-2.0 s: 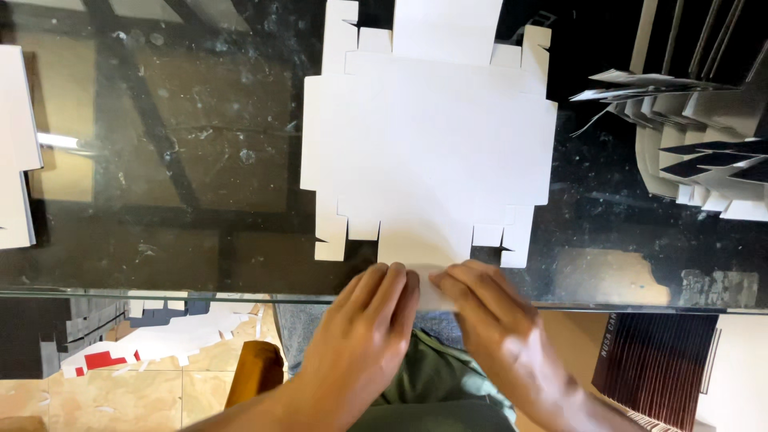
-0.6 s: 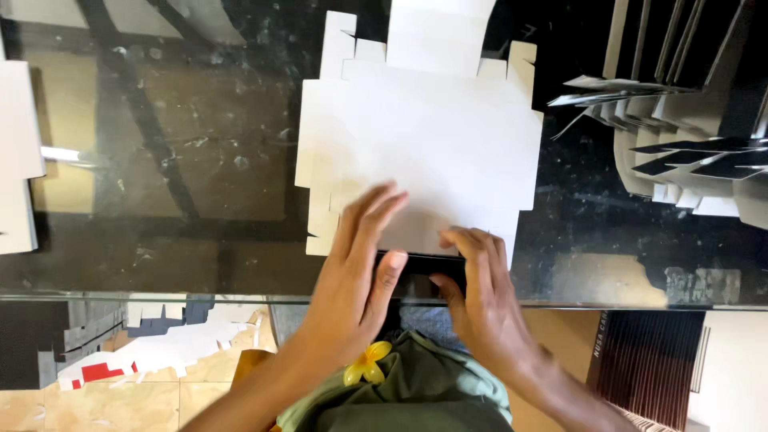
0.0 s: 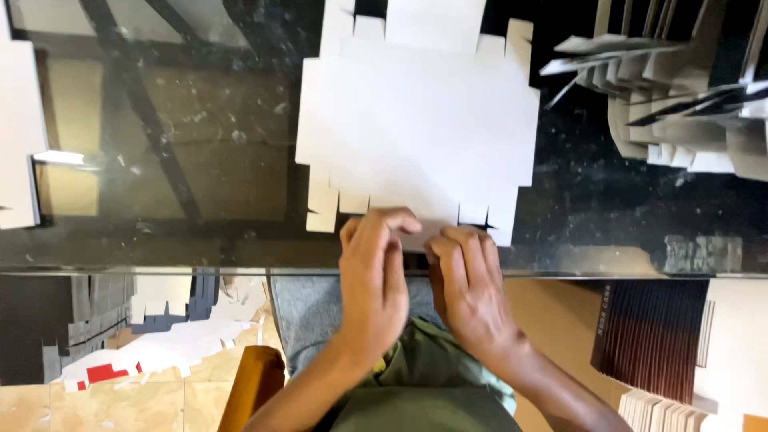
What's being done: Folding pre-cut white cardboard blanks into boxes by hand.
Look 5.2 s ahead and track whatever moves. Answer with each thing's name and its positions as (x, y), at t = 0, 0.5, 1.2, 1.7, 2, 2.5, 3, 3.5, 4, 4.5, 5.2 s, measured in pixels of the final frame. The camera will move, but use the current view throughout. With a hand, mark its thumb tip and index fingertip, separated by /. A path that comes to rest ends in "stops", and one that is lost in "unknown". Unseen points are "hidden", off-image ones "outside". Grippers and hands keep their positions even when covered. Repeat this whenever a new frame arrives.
bunch of white die-cut cardboard box blanks: (418, 122) (420, 134) (420, 138) (424, 132) (425, 138) (425, 140) (427, 136) (399, 148) (407, 176) (394, 179) (409, 176)
left hand: (393, 242)/(418, 227) (365, 232)/(381, 238) (380, 213)/(392, 226) (383, 270)/(392, 230) (428, 255)/(454, 206) (516, 188)/(513, 134) (446, 103)/(475, 67) (251, 124)/(300, 62) (256, 228)/(260, 186) (294, 254)/(309, 253) (297, 233)/(288, 269)
right hand: (440, 253)/(430, 247) (433, 253)/(423, 230) (443, 242)/(439, 232) (457, 286)/(429, 248) (453, 282)/(439, 257) (458, 286)/(438, 254) (432, 286)/(457, 251) (426, 274)/(402, 284) (570, 230)/(569, 241) (566, 199)/(555, 212) (487, 261)/(489, 223)

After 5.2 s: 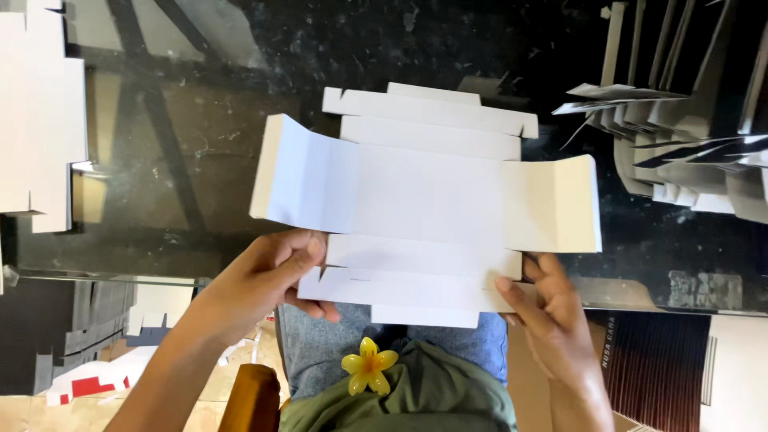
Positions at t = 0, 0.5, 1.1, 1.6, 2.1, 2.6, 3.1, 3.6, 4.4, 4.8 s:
left hand: (321, 246)/(311, 281) (337, 259)/(336, 279) (341, 261)/(345, 243) (348, 273)/(344, 249) (374, 307)/(332, 235) (338, 306)/(328, 243) (342, 300)/(334, 238) (346, 303)/(317, 247) (370, 285)/(390, 251) (364, 270)/(381, 260)
right hand: (502, 280)/(503, 244) (497, 287)/(536, 259) (518, 295)/(543, 255) (502, 309)/(526, 258) (491, 322)/(517, 252) (492, 314)/(521, 260) (485, 313)/(520, 263) (478, 305)/(432, 254) (473, 283)/(438, 252) (491, 282)/(441, 237)

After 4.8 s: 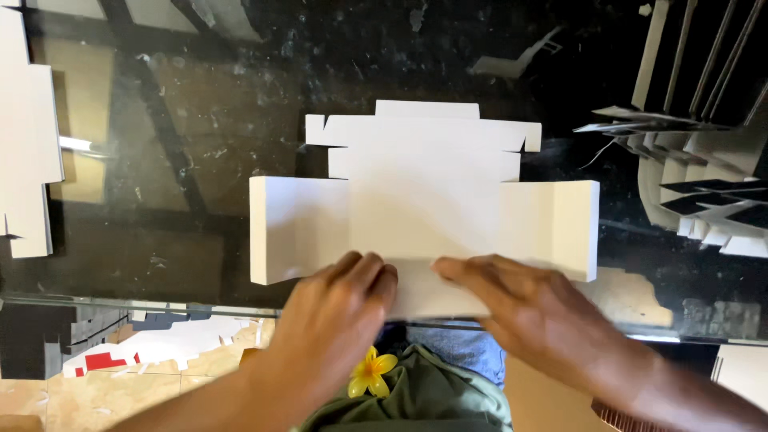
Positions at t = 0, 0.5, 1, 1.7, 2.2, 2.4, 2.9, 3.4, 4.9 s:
bunch of white die-cut cardboard box blanks: (424, 221) (420, 207) (417, 189) (409, 193) (409, 184) (405, 189) (411, 200) (431, 213) (429, 223)
left hand: (358, 294)/(376, 284) (366, 246)/(358, 218) (352, 238)/(368, 176) (471, 205)/(487, 143) (552, 260)/(583, 267) (584, 327)/(610, 295) (397, 140)/(380, 92) (399, 249)/(379, 246) (356, 309)/(383, 300)
right hand: (492, 312)/(440, 267) (473, 263)/(471, 216) (462, 248)/(467, 185) (458, 258)/(436, 222) (530, 190)/(498, 187) (523, 181)/(459, 165) (468, 275)/(430, 211) (486, 274)/(489, 249) (484, 308)/(457, 299)

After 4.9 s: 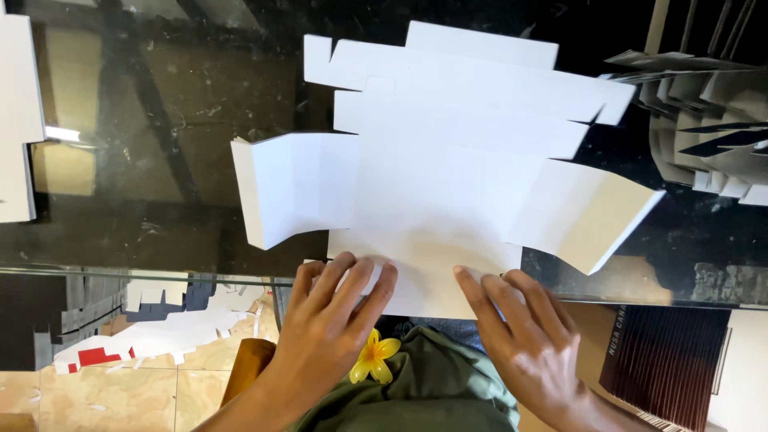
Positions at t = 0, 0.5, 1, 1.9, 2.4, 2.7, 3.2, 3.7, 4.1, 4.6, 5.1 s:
bunch of white die-cut cardboard box blanks: (432, 192) (429, 177) (431, 181) (432, 186) (435, 193) (433, 194) (434, 200) (426, 202) (426, 206) (426, 191) (436, 191)
left hand: (357, 281)/(386, 271) (384, 252)/(395, 234) (387, 248)/(407, 206) (380, 242)/(396, 228) (396, 249)/(406, 241) (393, 282)/(404, 246) (393, 281)/(427, 238) (369, 282)/(363, 259) (371, 298)/(380, 275) (380, 264)/(395, 265) (388, 262)/(400, 256)
right hand: (490, 280)/(462, 270) (462, 257)/(475, 221) (459, 254)/(457, 212) (472, 258)/(454, 212) (475, 255)/(465, 252) (478, 293)/(457, 258) (470, 288)/(461, 261) (428, 264)/(411, 253) (431, 268)/(419, 265) (501, 284)/(484, 245) (530, 292)/(501, 284)

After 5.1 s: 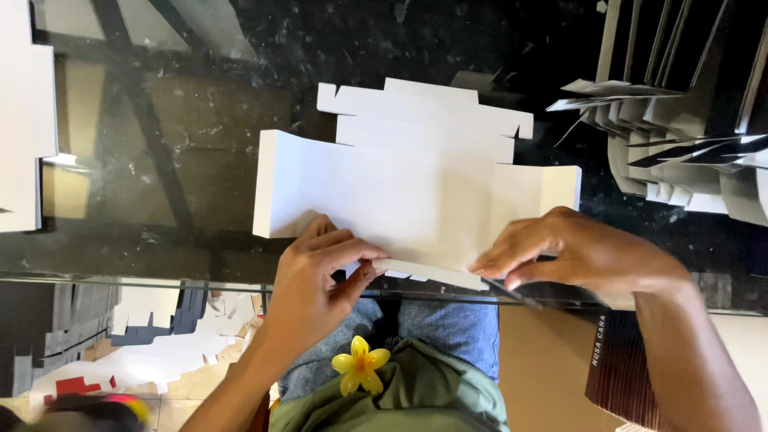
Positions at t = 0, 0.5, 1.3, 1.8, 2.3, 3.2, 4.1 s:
bunch of white die-cut cardboard box blanks: (420, 198) (418, 198) (423, 184) (415, 186) (399, 191) (402, 185) (420, 197)
left hand: (377, 265)/(388, 258) (381, 270)/(390, 266) (382, 278)/(399, 263) (391, 282)/(408, 271) (389, 280)/(404, 272) (367, 293)/(369, 261) (330, 290)/(329, 250)
right hand: (508, 291)/(482, 284) (490, 271)/(468, 260) (530, 276)/(533, 252) (499, 243)/(534, 227) (501, 258)/(497, 222) (434, 280)/(408, 239) (421, 289)/(355, 251)

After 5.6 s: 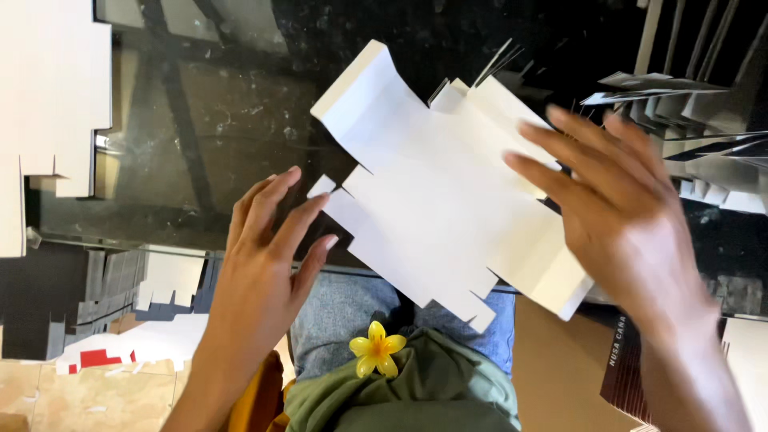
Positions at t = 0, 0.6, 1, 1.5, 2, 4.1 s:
left hand: (330, 237)/(324, 195) (337, 244)/(329, 204) (329, 290)/(333, 237) (392, 268)/(423, 240) (402, 261)/(419, 245) (582, 269)/(607, 248)
right hand: (599, 183)/(518, 173) (494, 323)/(484, 329) (517, 299)/(512, 323) (533, 311)/(532, 304) (530, 291)/(469, 250) (531, 209)/(508, 182)

